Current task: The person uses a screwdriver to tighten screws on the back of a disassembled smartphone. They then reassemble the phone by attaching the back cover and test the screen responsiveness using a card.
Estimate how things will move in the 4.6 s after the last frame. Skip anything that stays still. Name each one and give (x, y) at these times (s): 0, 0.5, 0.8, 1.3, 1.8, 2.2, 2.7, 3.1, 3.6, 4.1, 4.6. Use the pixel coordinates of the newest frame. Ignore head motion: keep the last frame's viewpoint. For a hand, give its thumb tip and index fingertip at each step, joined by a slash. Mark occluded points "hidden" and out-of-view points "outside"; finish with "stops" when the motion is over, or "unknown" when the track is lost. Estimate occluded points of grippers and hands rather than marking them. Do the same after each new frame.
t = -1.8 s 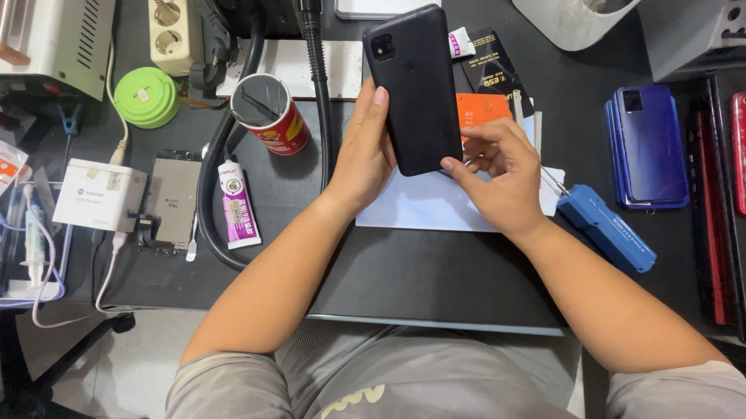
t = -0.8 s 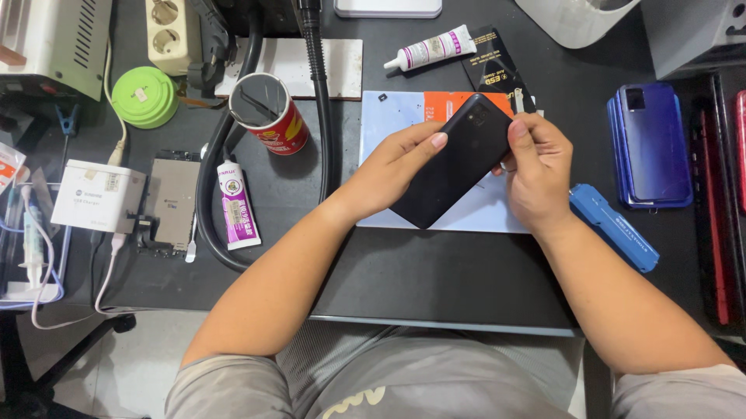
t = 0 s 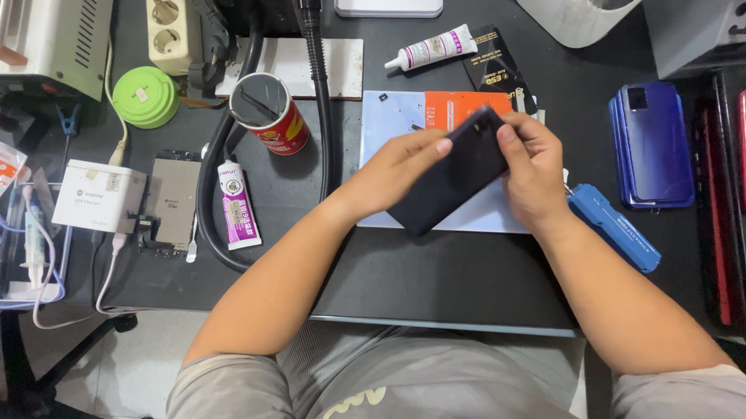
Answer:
black smartphone with square camera: (452, 171) (457, 151) (459, 133) (446, 121) (471, 77) (471, 69) (455, 142) (474, 141) (473, 153) (467, 158) (483, 125)
left hand: (447, 146)/(459, 156) (432, 127)/(456, 131) (423, 119)/(453, 107) (405, 110)/(440, 95) (425, 124)/(445, 99) (433, 130)/(455, 110) (428, 139)/(406, 91) (430, 148)/(409, 128) (438, 151)/(443, 136) (440, 153)/(445, 140) (448, 165)/(450, 130)
right hand: (504, 129)/(490, 124) (504, 133)/(491, 121) (481, 143)/(489, 153) (477, 150)/(473, 157) (486, 143)/(471, 135) (492, 137)/(475, 126) (507, 135)/(476, 144) (521, 143)/(518, 119) (496, 156)/(507, 143) (485, 163)/(499, 145) (506, 141)/(518, 136)

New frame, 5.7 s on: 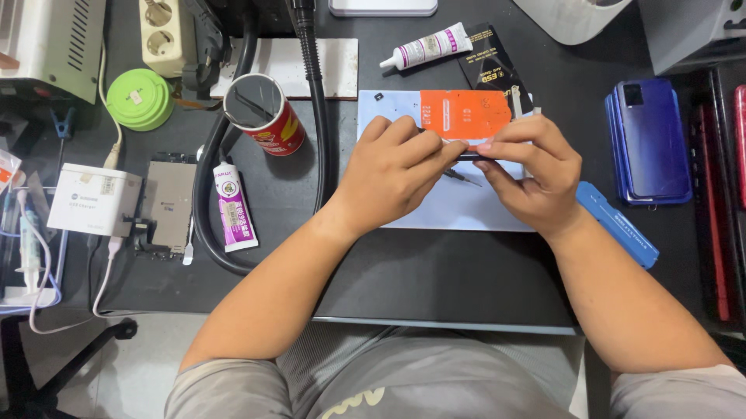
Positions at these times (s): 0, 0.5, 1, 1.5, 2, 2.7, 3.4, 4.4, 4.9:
black smartphone with square camera: (469, 154) (468, 138) (483, 108) (604, 88) (579, 101) (580, 101) (562, 111) stops
left hand: (443, 166)/(464, 139) (444, 136)/(445, 108) (448, 147)/(438, 117) (465, 163)/(462, 127) (467, 167)/(466, 128) (469, 170)/(471, 138) (460, 154)/(465, 128) (510, 167)/(516, 138) outside
right hand: (476, 159)/(484, 147) (500, 136)/(511, 132) (500, 125)/(516, 85) (623, 86)/(631, 59) (577, 113)/(616, 66) (559, 134)/(593, 97) (551, 146)/(593, 124) (737, 170)/outside outside

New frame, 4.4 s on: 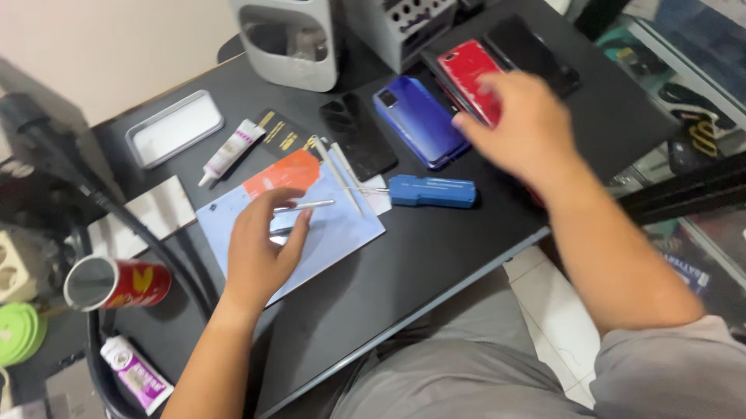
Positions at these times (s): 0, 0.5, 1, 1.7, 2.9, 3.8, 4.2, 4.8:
black smartphone with rounded corners: (532, 55) (532, 55) (531, 43) (263, 200) (169, 239) (181, 242) (198, 238) (199, 239)
black card with gold lettering: (283, 134) (283, 134) (283, 134) (283, 134) (283, 134) (283, 134) (273, 130) (245, 83)
left hand: (310, 214)/(297, 194) (532, 99)/(518, 82) (521, 99)/(508, 82) (278, 212)/(285, 193) (134, 234)/(160, 212) (153, 229)/(176, 218) (181, 230)/(187, 216) (188, 232)/(182, 215)
right hand: (463, 124)/(488, 86) (531, 115)/(573, 53) (547, 91)/(563, 68) (324, 183)/(300, 168) (264, 246)/(257, 221) (262, 160)/(268, 116) (281, 149)/(291, 114) (251, 81)/(250, 70)

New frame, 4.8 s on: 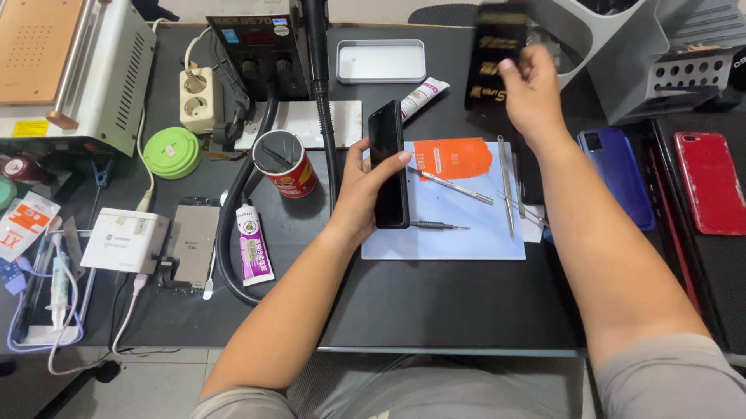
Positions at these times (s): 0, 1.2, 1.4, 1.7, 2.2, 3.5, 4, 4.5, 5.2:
black smartphone with rounded corners: (389, 164) (442, 207) (434, 210) (448, 163) (394, 175) (399, 179) (390, 181) stops
black card with gold lettering: (495, 58) (525, 161) (512, 178) (571, 172) (527, 203) (507, 171) (505, 185) (498, 173) (502, 188)
left hand: (404, 155)/(382, 137) (433, 233)/(433, 161) (424, 230)/(433, 160) (440, 192)/(387, 139) (412, 172)/(386, 149) (430, 181)/(392, 147) (421, 179)/(377, 149) (421, 177)/(378, 149) (421, 176)/(370, 147)
right hand: (503, 59)/(509, 50) (477, 194)/(471, 171) (457, 208)/(454, 190) (503, 171)/(512, 160) (466, 231)/(461, 205) (454, 218)/(450, 210) (440, 222)/(445, 217) (441, 218)/(447, 216) (439, 219)/(450, 213)

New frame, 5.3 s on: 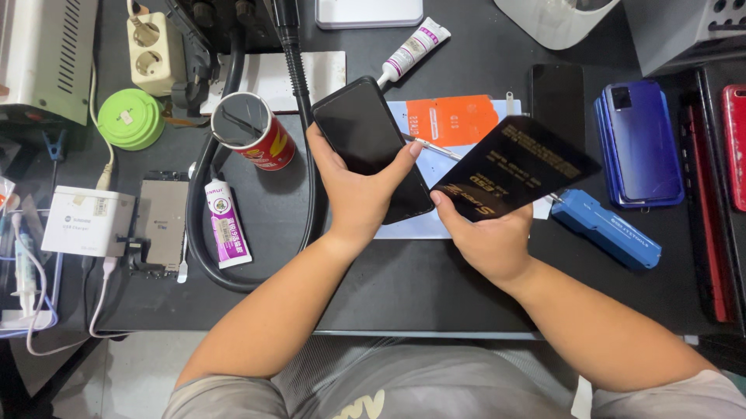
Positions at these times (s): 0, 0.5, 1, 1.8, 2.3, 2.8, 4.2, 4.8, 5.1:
black smartphone with rounded corners: (373, 149) (378, 155) (397, 160) (407, 169) (407, 167) (420, 171) (438, 181) stops
black card with gold lettering: (513, 169) (482, 212) (500, 221) (507, 204) (540, 161) (547, 186) (633, 170) (609, 171) (548, 223)
left hand: (415, 145)/(347, 111) (385, 138)/(349, 121) (409, 147)/(368, 127) (421, 159)/(383, 137) (418, 156)/(382, 136) (436, 169)/(399, 144) (465, 202)/(423, 148) (452, 208)/(427, 144) (448, 211)/(430, 147)
right hand: (437, 196)/(449, 189) (442, 185)/(449, 184) (454, 172)/(463, 173) (453, 169)/(461, 168) (450, 173)/(455, 169) (462, 169)/(469, 166) (497, 164)/(503, 161) (495, 166)/(499, 164) (482, 169)/(491, 162)

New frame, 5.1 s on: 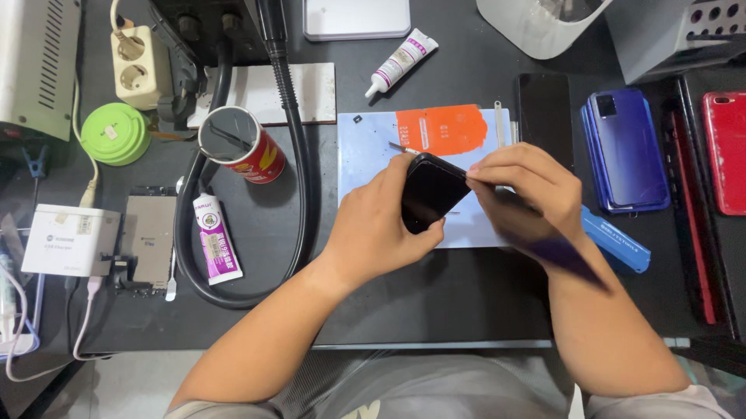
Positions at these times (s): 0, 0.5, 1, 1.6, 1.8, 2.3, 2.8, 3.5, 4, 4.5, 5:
black smartphone with rounded corners: (430, 193) (431, 196) (429, 195) (420, 186) (414, 176) (416, 158) (420, 156) (433, 162) (380, 107) (384, 128) (394, 129)
black card with gold lettering: (536, 230) (531, 178) (499, 195) (487, 93) (483, 79) (496, 80) (478, 109) (550, 86) (420, 154) (439, 142) (413, 228)
left hand: (437, 219)/(417, 156) (440, 223)/(420, 164) (436, 223)/(414, 158) (427, 225)/(408, 145) (416, 215)/(413, 145) (407, 193)/(418, 117) (415, 191)/(420, 119) (430, 191)/(441, 122) (405, 145)/(369, 81) (403, 163)/(377, 92) (401, 166)/(380, 93)
right hand: (470, 177)/(479, 171) (461, 169)/(470, 166) (455, 166)/(461, 157) (442, 146)/(442, 137) (441, 135)/(442, 132) (453, 128)/(456, 126) (454, 124)/(460, 119) (466, 116)/(475, 109) (424, 217)/(425, 211) (443, 212)/(437, 200) (454, 265)/(460, 265)

